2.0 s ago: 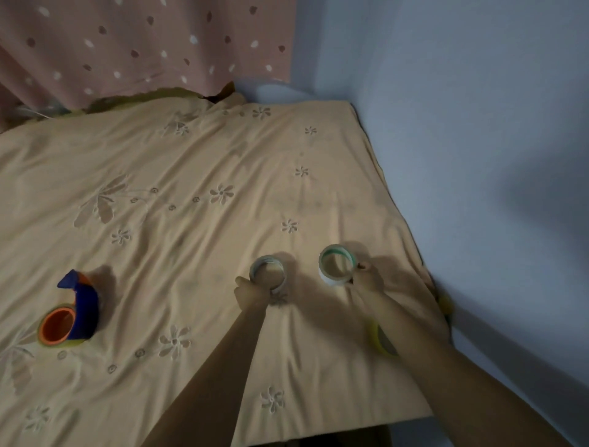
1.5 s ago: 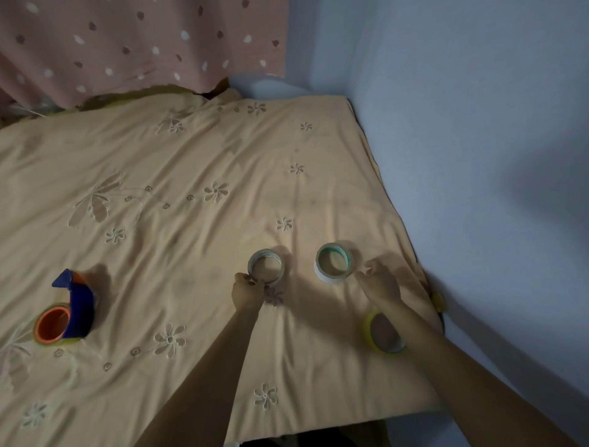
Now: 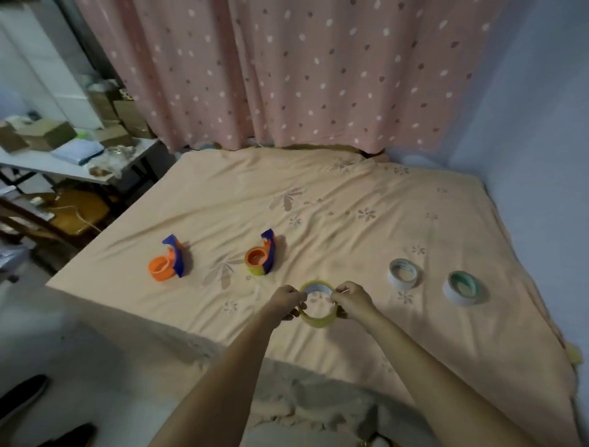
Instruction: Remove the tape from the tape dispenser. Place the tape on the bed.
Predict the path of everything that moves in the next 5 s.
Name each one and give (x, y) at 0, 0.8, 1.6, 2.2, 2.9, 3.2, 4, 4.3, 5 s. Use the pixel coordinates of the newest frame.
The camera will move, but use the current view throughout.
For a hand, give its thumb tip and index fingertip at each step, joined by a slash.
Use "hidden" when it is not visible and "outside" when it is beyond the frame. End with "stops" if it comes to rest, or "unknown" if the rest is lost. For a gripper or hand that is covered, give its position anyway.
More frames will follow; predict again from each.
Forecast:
yellow tape roll: (318, 304) (126, 311) (126, 242) (147, 248) (163, 266) (168, 268) (155, 239) (152, 231) (151, 224)
blue and orange tape dispenser: (168, 261) (168, 261) (168, 261) (168, 261) (168, 261) (174, 256) (164, 221) (162, 211) (159, 204)
left hand: (300, 299)/(296, 301) (105, 310)/(101, 316) (113, 240)/(110, 242) (139, 243)/(135, 244) (157, 260)/(148, 264) (156, 268)/(154, 268) (151, 224)/(160, 229) (144, 225)/(161, 223) (140, 213)/(157, 215)
right hand: (325, 300)/(329, 298) (132, 299)/(137, 292) (133, 235)/(138, 232) (153, 243)/(151, 241) (167, 261)/(175, 260) (169, 267)/(185, 262) (161, 231)/(162, 234) (152, 216)/(152, 221) (149, 209)/(150, 216)

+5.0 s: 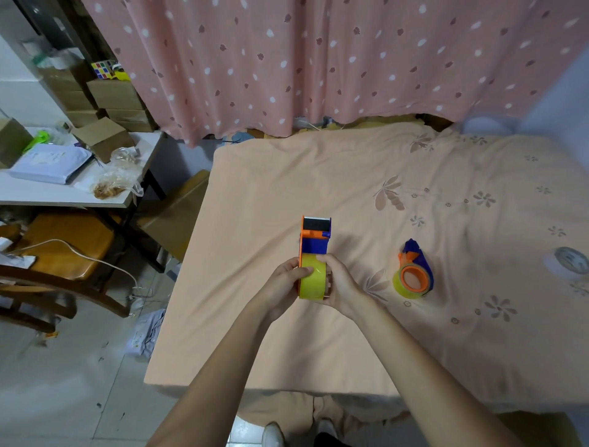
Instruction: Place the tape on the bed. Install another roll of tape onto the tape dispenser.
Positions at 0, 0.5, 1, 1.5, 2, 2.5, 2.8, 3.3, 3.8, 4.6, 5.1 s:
yellow tape roll: (313, 277) (315, 281) (309, 277) (317, 276) (313, 276) (314, 268) (313, 267) (324, 278) (324, 270) (328, 259) (321, 258)
blue and orange tape dispenser: (316, 246) (317, 249) (310, 248) (316, 247) (316, 246) (320, 239) (321, 237) (331, 245) (328, 239) (326, 228) (325, 227)
left hand: (313, 269)/(320, 262) (309, 260)/(318, 266) (303, 248)/(316, 262) (320, 274)/(326, 264) (315, 258)/(320, 259) (314, 242)/(321, 252) (316, 239)/(319, 251) (328, 256)/(328, 264) (325, 248)/(326, 256) (328, 241)/(328, 247) (321, 237)/(324, 247)
right hand: (314, 258)/(303, 264) (315, 271)/(305, 268) (309, 283)/(307, 269) (316, 251)/(307, 263) (317, 263)/(309, 263) (320, 263)/(329, 241) (320, 254)/(320, 246) (335, 247)/(337, 251) (341, 235)/(342, 237) (350, 206)/(348, 208) (341, 188)/(339, 191)

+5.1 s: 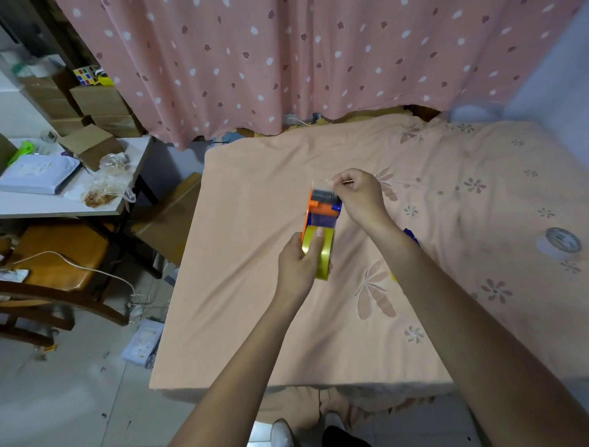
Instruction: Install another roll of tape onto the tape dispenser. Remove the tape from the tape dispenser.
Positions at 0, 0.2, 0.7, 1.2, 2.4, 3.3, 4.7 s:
yellow tape roll: (319, 252) (321, 253) (317, 259) (309, 266) (304, 265) (295, 280) (293, 249)
blue and orange tape dispenser: (321, 221) (326, 220) (323, 227) (319, 235) (316, 238) (313, 255) (296, 219)
left hand: (319, 231)/(321, 241) (318, 241)/(322, 243) (326, 236)/(322, 245) (316, 253)/(317, 257) (287, 237)/(302, 255) (298, 253)/(304, 267) (263, 220)/(285, 235)
right hand: (335, 182)/(333, 185) (343, 173)/(340, 176) (349, 166)/(350, 170) (351, 171)/(351, 172) (354, 221)/(346, 213) (360, 166)/(368, 157) (324, 254)/(315, 244)

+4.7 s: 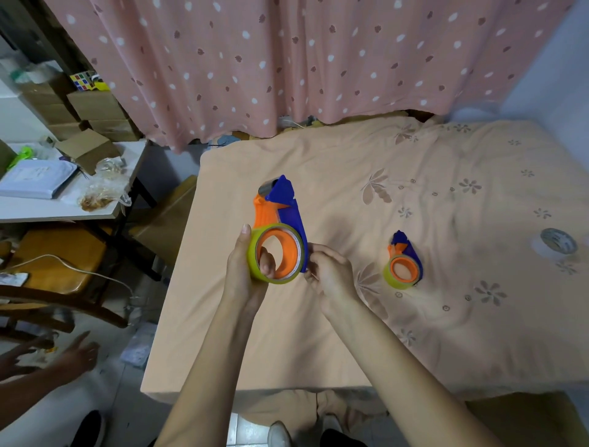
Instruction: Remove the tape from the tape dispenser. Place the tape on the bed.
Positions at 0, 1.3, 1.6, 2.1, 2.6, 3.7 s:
yellow tape roll: (277, 253) (325, 250) (329, 264) (347, 268) (343, 267) (340, 271)
blue and orange tape dispenser: (280, 224) (327, 228) (331, 247) (348, 252) (346, 254) (342, 258)
left hand: (247, 225)/(268, 240) (326, 241)/(319, 248) (322, 258)/(311, 269) (330, 267)/(326, 272) (327, 266)/(325, 265) (328, 265)/(320, 275)
right hand: (309, 259)/(300, 248) (337, 247)/(349, 256) (338, 259)/(351, 266) (358, 269)/(367, 273) (352, 273)/(356, 276) (353, 280)/(353, 280)

